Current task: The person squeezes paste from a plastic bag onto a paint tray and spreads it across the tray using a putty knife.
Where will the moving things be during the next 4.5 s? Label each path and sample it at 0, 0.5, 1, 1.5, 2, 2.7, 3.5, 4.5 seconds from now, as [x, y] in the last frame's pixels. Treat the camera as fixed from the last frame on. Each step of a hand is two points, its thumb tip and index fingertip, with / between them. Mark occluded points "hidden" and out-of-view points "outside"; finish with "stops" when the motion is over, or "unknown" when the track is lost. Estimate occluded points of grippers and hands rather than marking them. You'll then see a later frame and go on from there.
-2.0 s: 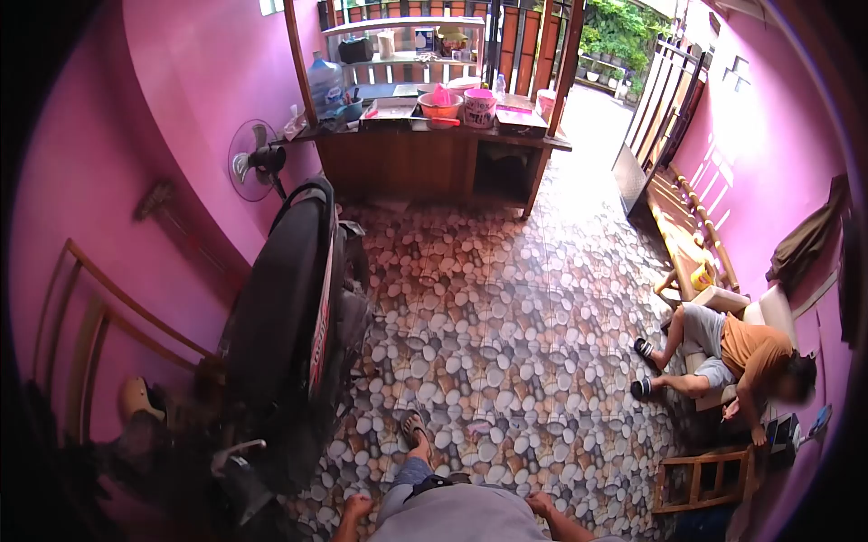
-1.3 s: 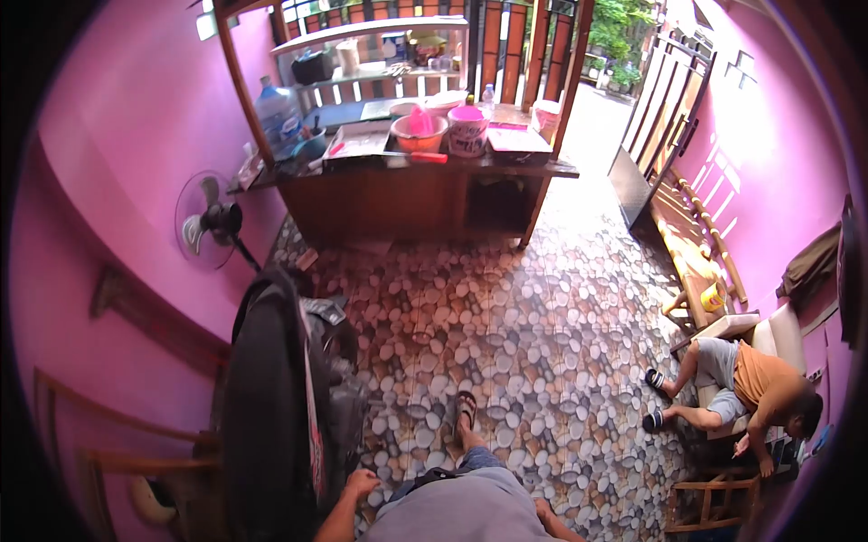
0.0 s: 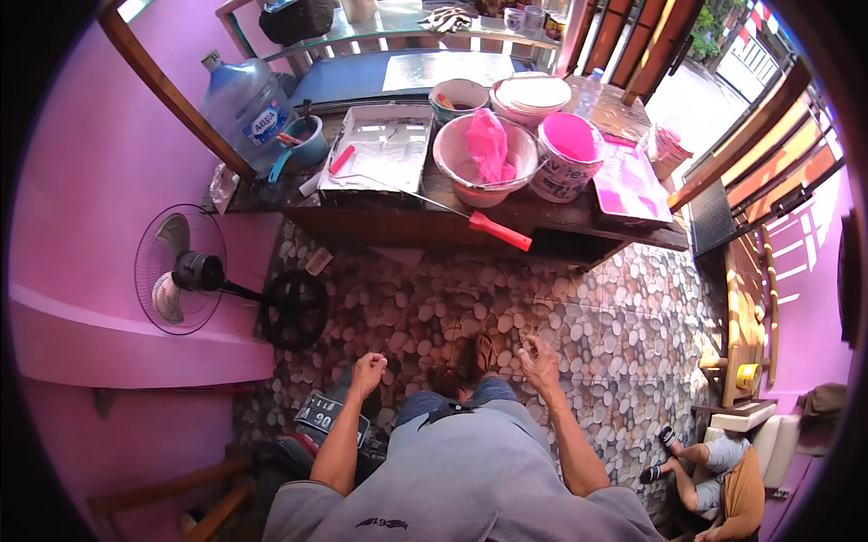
long paint roller frame with red handle: [427, 201] [427, 201] [400, 187] [408, 191] [393, 183] [427, 159] [378, 156] [370, 181]
left hand: [384, 359]/[382, 359] [346, 262]/[345, 267] [342, 210]/[343, 216] [320, 209]/[320, 212] [322, 217]/[319, 220] [330, 270]/[325, 270] [310, 277]/[306, 278] [309, 280]/[304, 281]
right hand: [524, 352]/[530, 339] [495, 230]/[502, 203] [476, 226]/[486, 211] [480, 232]/[489, 219] [480, 232]/[488, 223] [494, 242]/[502, 233] [428, 212]/[435, 206] [450, 245]/[456, 234]

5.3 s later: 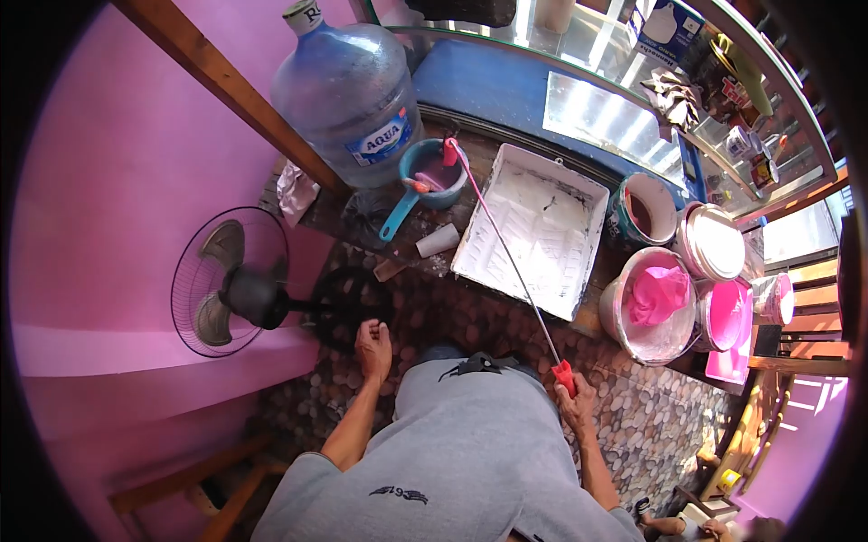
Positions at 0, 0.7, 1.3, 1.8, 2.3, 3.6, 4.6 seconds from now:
long paint roller frame with red handle: [507, 252] [510, 238] [526, 247] [543, 293] [556, 306] [529, 232] [529, 232]
wide pink-stained paintbrush: [422, 183] [411, 163] [410, 164] [412, 167] [414, 171] [408, 176] [395, 167]
putty knife with black handle: [449, 140] [449, 140] [449, 140] [449, 140] [449, 140] [445, 133] [481, 173]
left hand: [385, 324]/[377, 322] [402, 156]/[393, 149] [394, 148]/[391, 149] [392, 160]/[387, 159] [392, 162]/[390, 161] [385, 209]/[396, 198] [378, 200]/[390, 189]
right hand: [559, 386]/[565, 381] [541, 384]/[548, 380] [553, 386]/[563, 383] [584, 416]/[596, 414] [603, 412]/[615, 400] [442, 131]/[449, 128] [482, 172]/[485, 171]

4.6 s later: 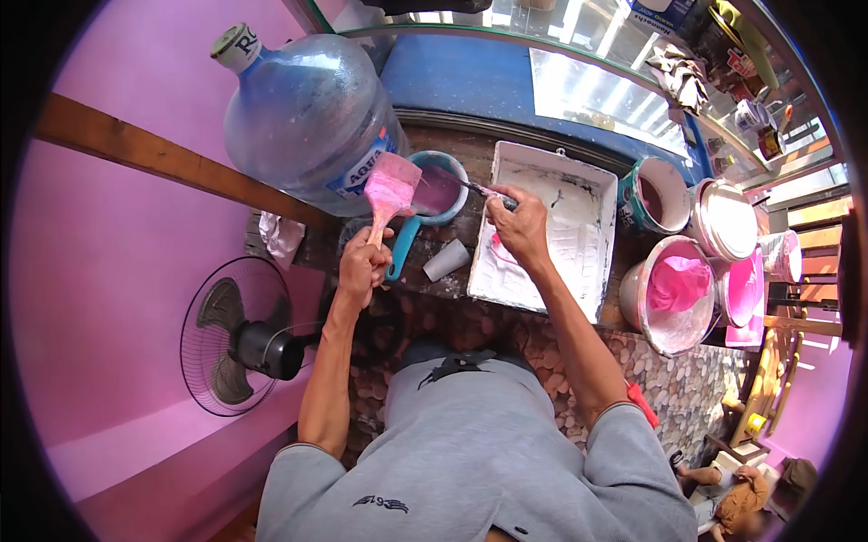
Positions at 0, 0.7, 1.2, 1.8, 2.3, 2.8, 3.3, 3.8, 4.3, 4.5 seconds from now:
wide pink-stained paintbrush: [387, 198] [399, 194] [411, 204] [401, 196] [399, 198] [407, 204] [415, 211] [422, 204] [413, 201] [406, 202]
putty knife with black handle: [488, 194] [444, 215] [444, 201] [444, 219] [437, 217] [450, 217] [444, 193] [491, 219] [454, 226] [448, 220]
left hand: [379, 252]/[389, 233] [393, 222]/[403, 222] [400, 230]/[411, 231] [394, 222]/[404, 222] [391, 222]/[402, 222] unknown
right hand: [492, 199]/[493, 192] [454, 244]/[458, 228] [445, 220]/[451, 209] [452, 247]/[457, 232] [438, 250]/[445, 237] [454, 239]/[462, 231] [451, 203]/[459, 191] [510, 248]/[500, 233] [473, 258]/[474, 242] [465, 245]/[463, 233]

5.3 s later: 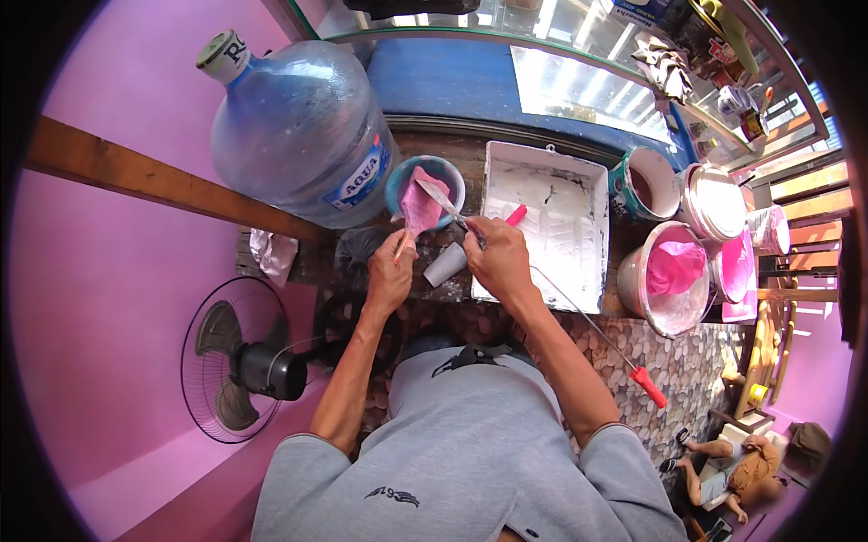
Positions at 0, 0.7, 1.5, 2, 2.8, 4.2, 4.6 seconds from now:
wide pink-stained paintbrush: [419, 209] [401, 207] [370, 204] [361, 213] [376, 221] [431, 233] [439, 244]
putty knife with black handle: [452, 210] [470, 206] hidden hidden hidden [453, 205] [453, 205]
left hand: [409, 240]/[411, 232] [393, 246]/[392, 239] [359, 241]/[364, 229] [352, 249]/[358, 236] [366, 251]/[372, 243] [411, 259]/[399, 262] [411, 259]/[399, 262]
right hand: [472, 232]/[471, 222] [487, 222]/[489, 214] [415, 220]/[421, 203] [437, 167]/[445, 170] [443, 161]/[445, 167] [445, 244]/[441, 264] [452, 258]/[447, 278]

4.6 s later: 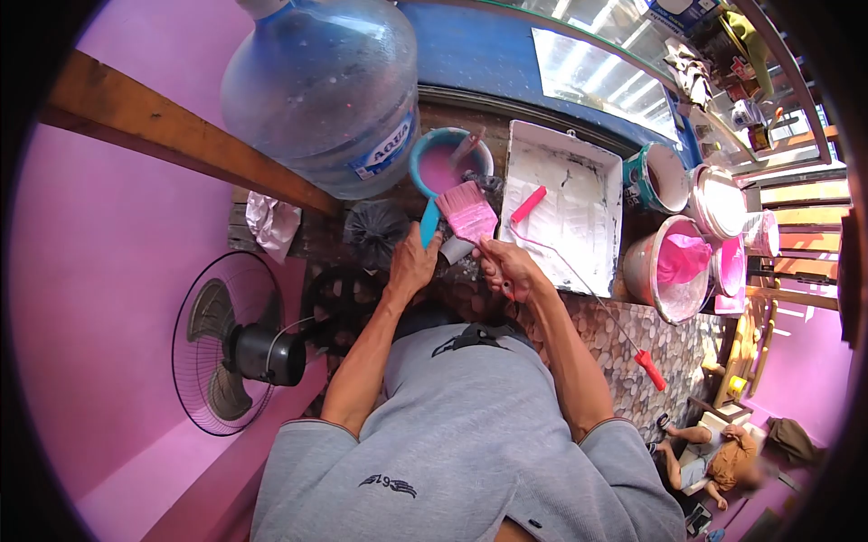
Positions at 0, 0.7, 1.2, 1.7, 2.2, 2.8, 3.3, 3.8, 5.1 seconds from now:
wide pink-stained paintbrush: [472, 221] [477, 229] [479, 259] [473, 247] [470, 263] [448, 284] [489, 265] [437, 248] hidden
white plastic bag of paste: [273, 224] [273, 224] [273, 224] [276, 223] [268, 221] [253, 222] [253, 255] [278, 291] [552, 314]
left hand: [438, 234]/[423, 238] [439, 237]/[425, 239] [429, 258]/[413, 246] [282, 205]/[275, 191] [256, 212]/[249, 211] [224, 219]/[219, 217] [210, 255]/[209, 249] [243, 306]/[239, 296] [562, 319]/[574, 310]
right hand: [485, 236]/[479, 257] [488, 269]/[493, 252] [494, 285]/[504, 264] [493, 283]/[499, 270] [491, 297]/[495, 286] [480, 315]/[482, 301] [520, 295]/[524, 285] [469, 262]/[469, 248] [602, 279]/[563, 263]

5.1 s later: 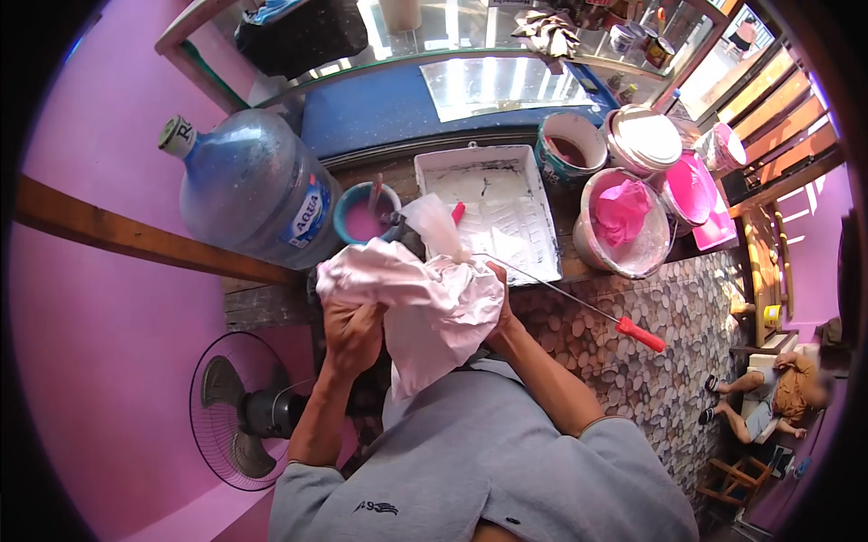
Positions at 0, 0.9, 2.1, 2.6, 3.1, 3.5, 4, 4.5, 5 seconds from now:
white plastic bag of paste: [427, 301] [598, 286] [552, 273] [558, 276] [546, 255] [523, 264] [526, 250] [545, 224] [535, 223]
left hand: [386, 294]/[392, 283] [560, 350]/[558, 304] [539, 301]/[547, 287] [538, 308]/[544, 304] [534, 298]/[545, 290] [522, 311]/[537, 294] [544, 297]/[548, 283] [556, 244]/[543, 250] [535, 218]/[544, 226]
right hand: [491, 258]/[448, 258] [639, 301]/[614, 280] [558, 309]/[565, 268] [568, 309]/[575, 268] [551, 274]/[586, 225] [524, 283]/[543, 248] [527, 266]/[526, 254] [555, 236]/[548, 223] [541, 218]/[535, 219]

